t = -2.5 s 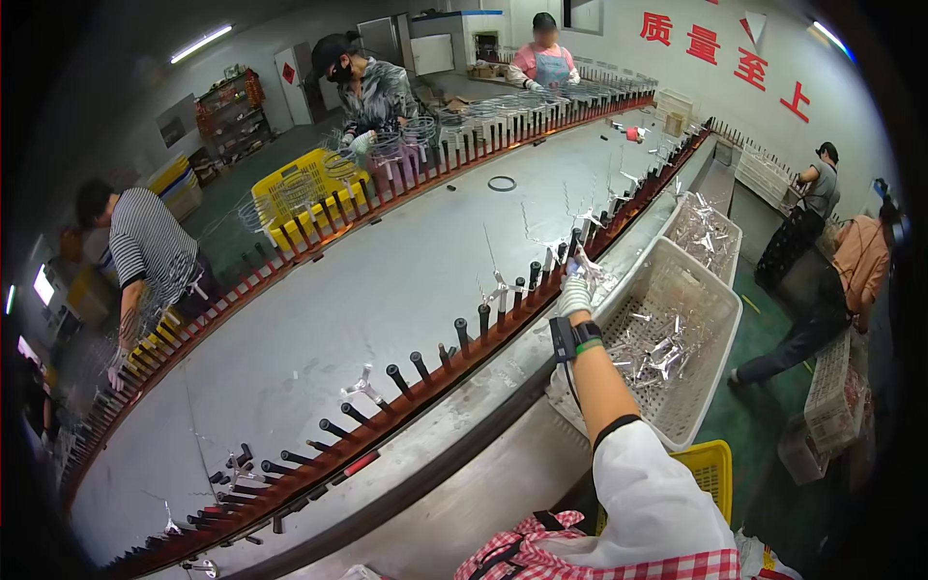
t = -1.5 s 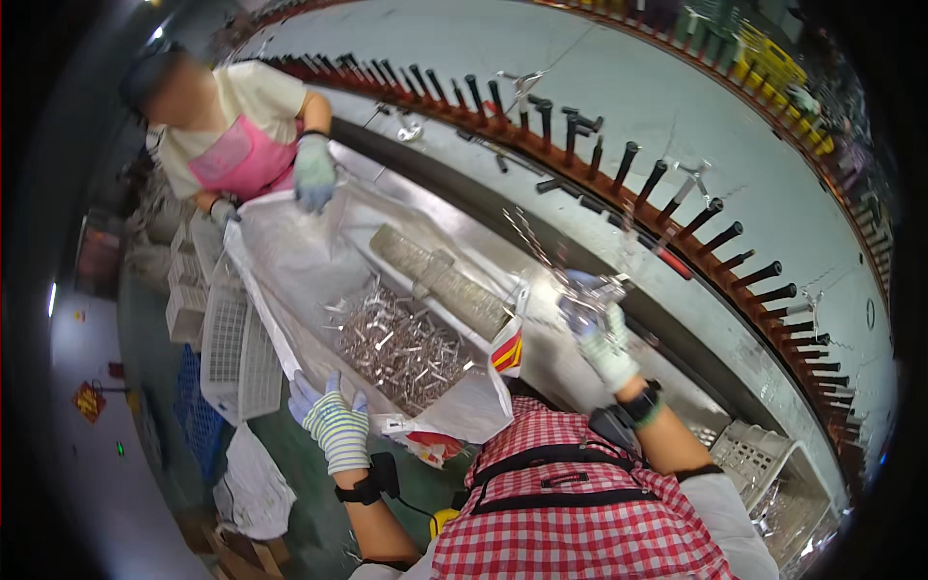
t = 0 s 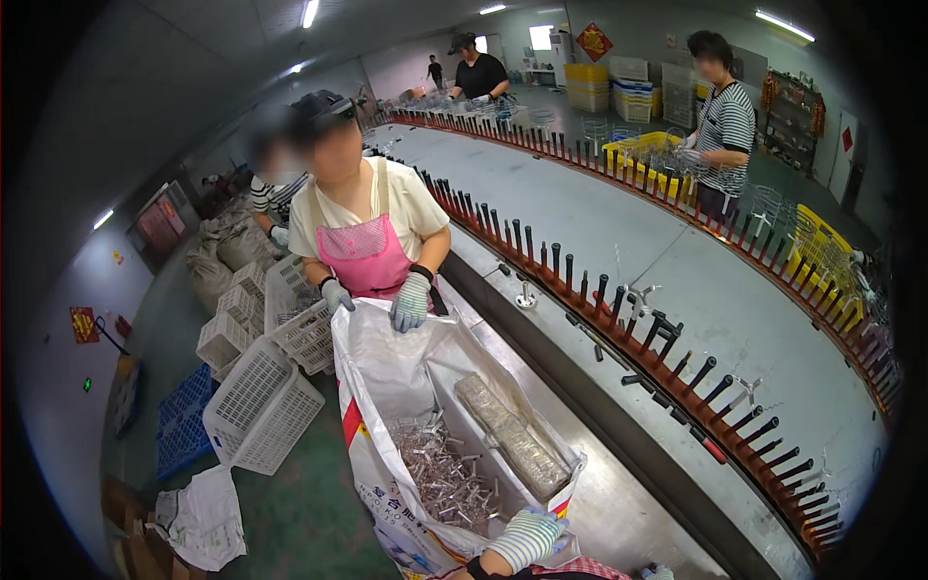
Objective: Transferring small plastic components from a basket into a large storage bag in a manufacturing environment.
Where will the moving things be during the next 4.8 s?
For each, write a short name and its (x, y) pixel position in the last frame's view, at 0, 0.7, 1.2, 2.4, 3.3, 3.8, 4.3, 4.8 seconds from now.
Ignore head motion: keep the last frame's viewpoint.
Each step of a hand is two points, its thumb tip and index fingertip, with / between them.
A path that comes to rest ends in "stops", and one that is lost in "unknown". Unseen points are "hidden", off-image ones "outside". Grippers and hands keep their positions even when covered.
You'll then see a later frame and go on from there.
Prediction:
white woven sack with red and yellow print, partly filled: (442, 442) (445, 446) (471, 452) (549, 443) (467, 451) (500, 446) (564, 440) (606, 472)
silver three-pronged plastic part: hidden hidden hidden (816, 537) (516, 494) hidden hidden hidden
left hand: (565, 540)/(559, 526) (577, 545)/(569, 532) (572, 554)/(570, 542) (559, 544)/(561, 525) (487, 573)/(487, 559) (539, 549)/(545, 532) (573, 531)/(578, 508) (581, 537)/(586, 516)
right hand: (641, 569)/(646, 566) (638, 569)/(639, 564) (635, 564)/(639, 566) (806, 526)/(808, 526) (547, 520)/(546, 512) (697, 505)/(696, 499) (818, 511)/(825, 508) (835, 502)/(840, 497)

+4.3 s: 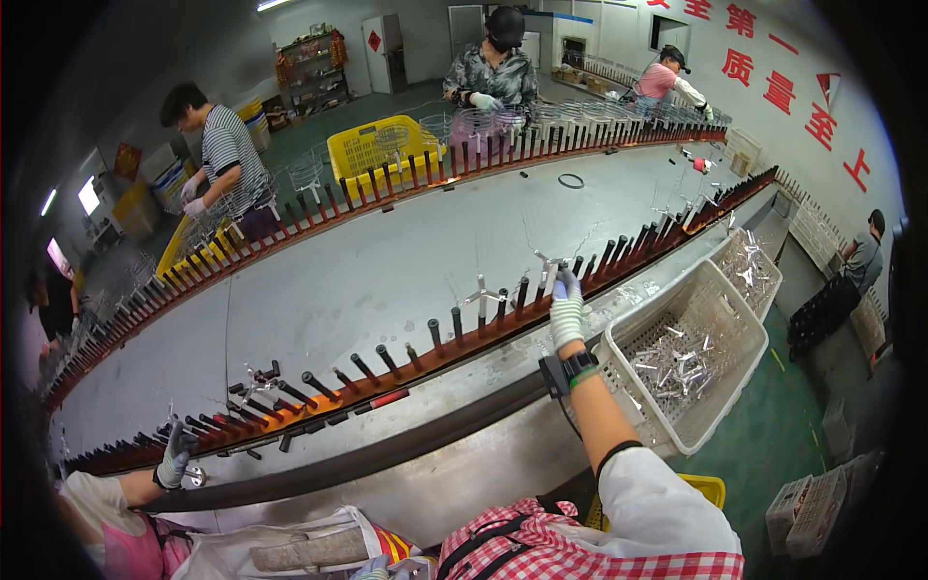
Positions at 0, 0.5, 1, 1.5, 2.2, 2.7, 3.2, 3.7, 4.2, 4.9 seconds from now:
white woven sack with red and yellow print, partly filled: (297, 552) (350, 526) (386, 522) (390, 516) (412, 513) (402, 523) (369, 539) outside stops
bunch of silver pronged plastic parts: (552, 265) (566, 254) (641, 293) (626, 250) (658, 242) (656, 243) (605, 256) (584, 263) (425, 357) hidden
left hand: (404, 574)/(383, 559) (415, 568)/(397, 554) (433, 563)/(412, 550) (451, 557)/(430, 550) (474, 568)/(450, 560) (462, 578)/(438, 575) outside outside outside outside
right hand: (559, 278)/(562, 267) (558, 261)/(559, 252) (631, 301)/(628, 300) (623, 253)/(623, 251) (644, 241)/(646, 235) (644, 239)/(639, 243) (595, 257)/(597, 248) (583, 278)/(581, 254) (423, 382)/(402, 366) (450, 503)/(445, 496)

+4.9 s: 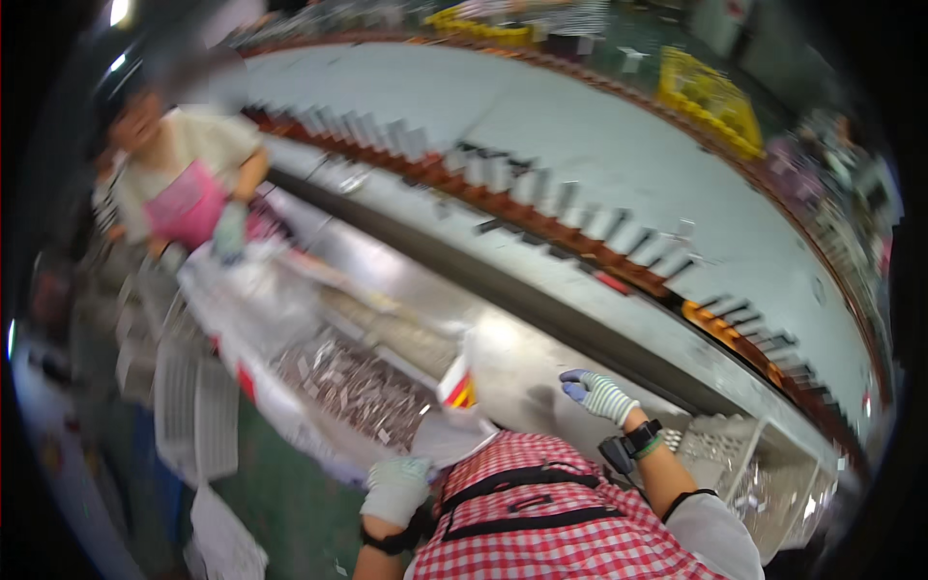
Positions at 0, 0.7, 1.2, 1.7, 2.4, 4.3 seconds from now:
white woven sack with red and yellow print, partly filled: (334, 362) (329, 354) (321, 359) (303, 376) (299, 361) (331, 387)
silver three-pronged plastic part: (679, 239) (679, 239) (679, 239) (469, 171) hidden hidden
left hand: (432, 477)/(423, 469) (475, 436)/(473, 417) (453, 439)/(448, 432) (404, 454)/(393, 431) (372, 432)/(356, 416) (349, 494)/(317, 481)
right hand: (564, 389)/(561, 380) (648, 368)/(661, 354) (628, 350)/(642, 330) (501, 178)/(502, 176) (386, 352)/(386, 339) (457, 354)/(477, 337)

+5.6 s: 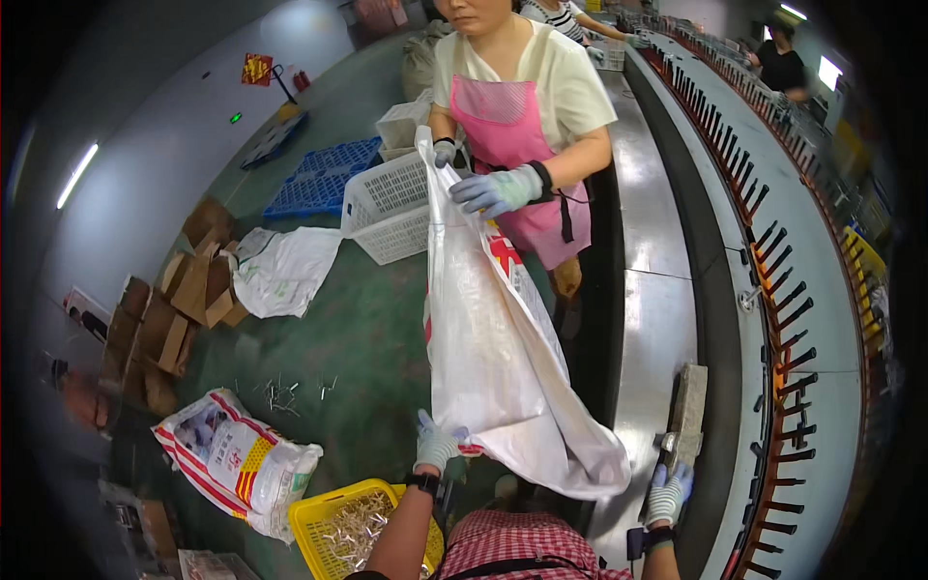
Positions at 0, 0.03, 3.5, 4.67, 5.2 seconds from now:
white woven sack with red and yellow print, partly filled: (508, 355) (503, 350) (356, 307) (215, 295) (233, 306)
left hand: (472, 430)/(428, 411) (463, 426)/(422, 410) (378, 380)/(383, 369) (340, 383)/(345, 374) (345, 383)/(350, 400)
right hand: (656, 474)/(685, 459) (642, 465)/(669, 449) (642, 279)/(626, 285) (342, 366)/(351, 335) (459, 349)/(484, 294)

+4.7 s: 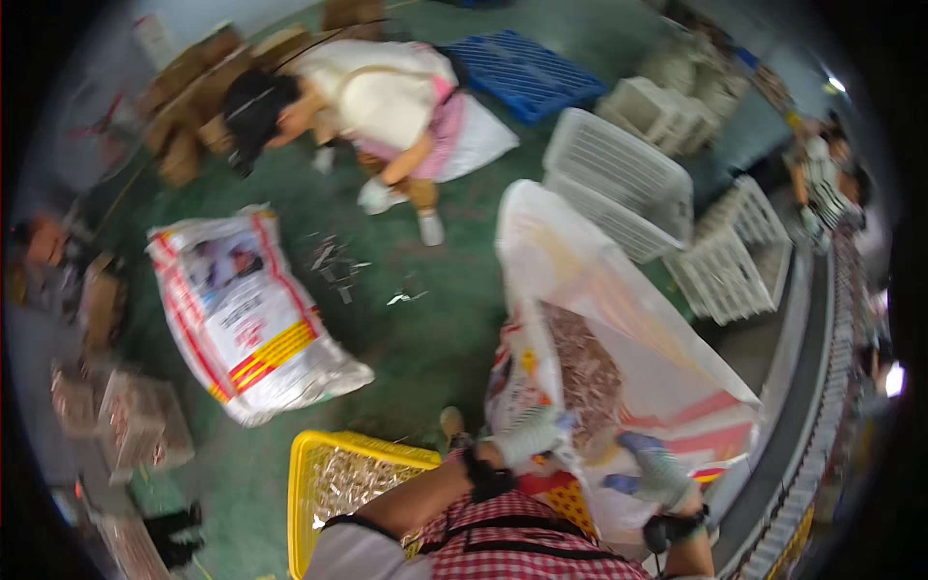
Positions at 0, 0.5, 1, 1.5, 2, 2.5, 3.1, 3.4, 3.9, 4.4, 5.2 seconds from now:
white woven sack with red and yellow print, partly filled: (616, 370) (602, 414) (590, 377) (417, 388) stops
left hand: (564, 448)/(566, 433) (579, 463)/(559, 469) (587, 484)/(590, 478) (335, 357)/(338, 364) (381, 338)/(383, 338) (365, 421)/(370, 420) (282, 411)/(284, 409) (238, 358)/(238, 360) (208, 227)/(198, 221) (227, 224)/(227, 231) (216, 225)/(215, 231)
right hand: (621, 482)/(636, 442) (683, 505)/(728, 493) (592, 426)/(588, 428) (594, 428)/(593, 431) (626, 361)/(625, 364) (588, 261)/(585, 264) (374, 264)/(385, 265) (330, 264)/(339, 265) (269, 256)/(273, 263) (252, 225)/(258, 227) (273, 215)/(274, 215)

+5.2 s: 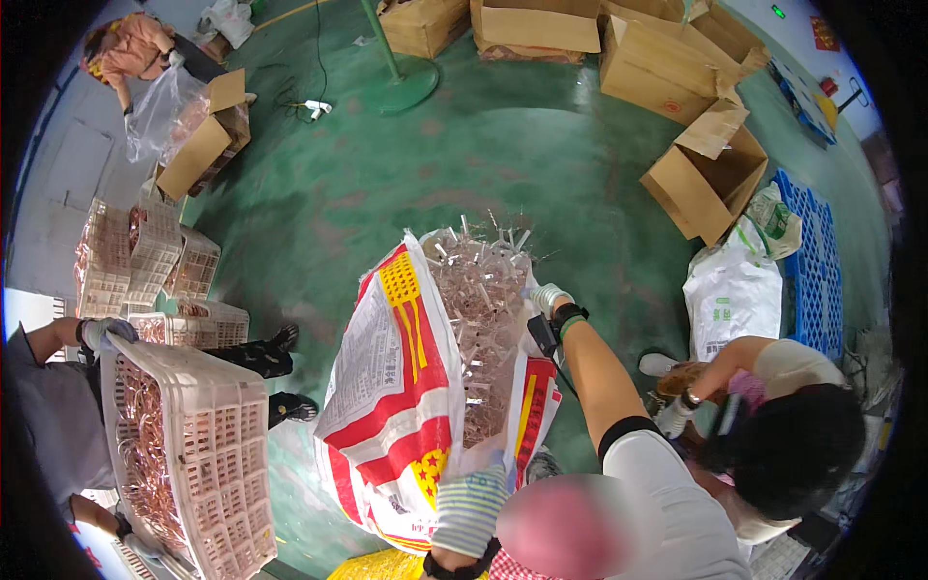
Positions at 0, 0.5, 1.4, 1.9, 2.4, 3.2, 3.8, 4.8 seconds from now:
white woven sack with red and yellow print, well filled: (432, 384) (445, 391) (461, 482) (351, 547) (367, 537) (404, 530) outside (360, 550)
left hand: (510, 467)/(497, 470) (492, 561)/(482, 544) outside outside outside (405, 559)/(403, 557) outside outside
right hand: (539, 308)/(537, 300) (547, 311)/(544, 321) outside/(561, 577) outside outside (281, 511)/(292, 498) outside (227, 535)/(227, 518)

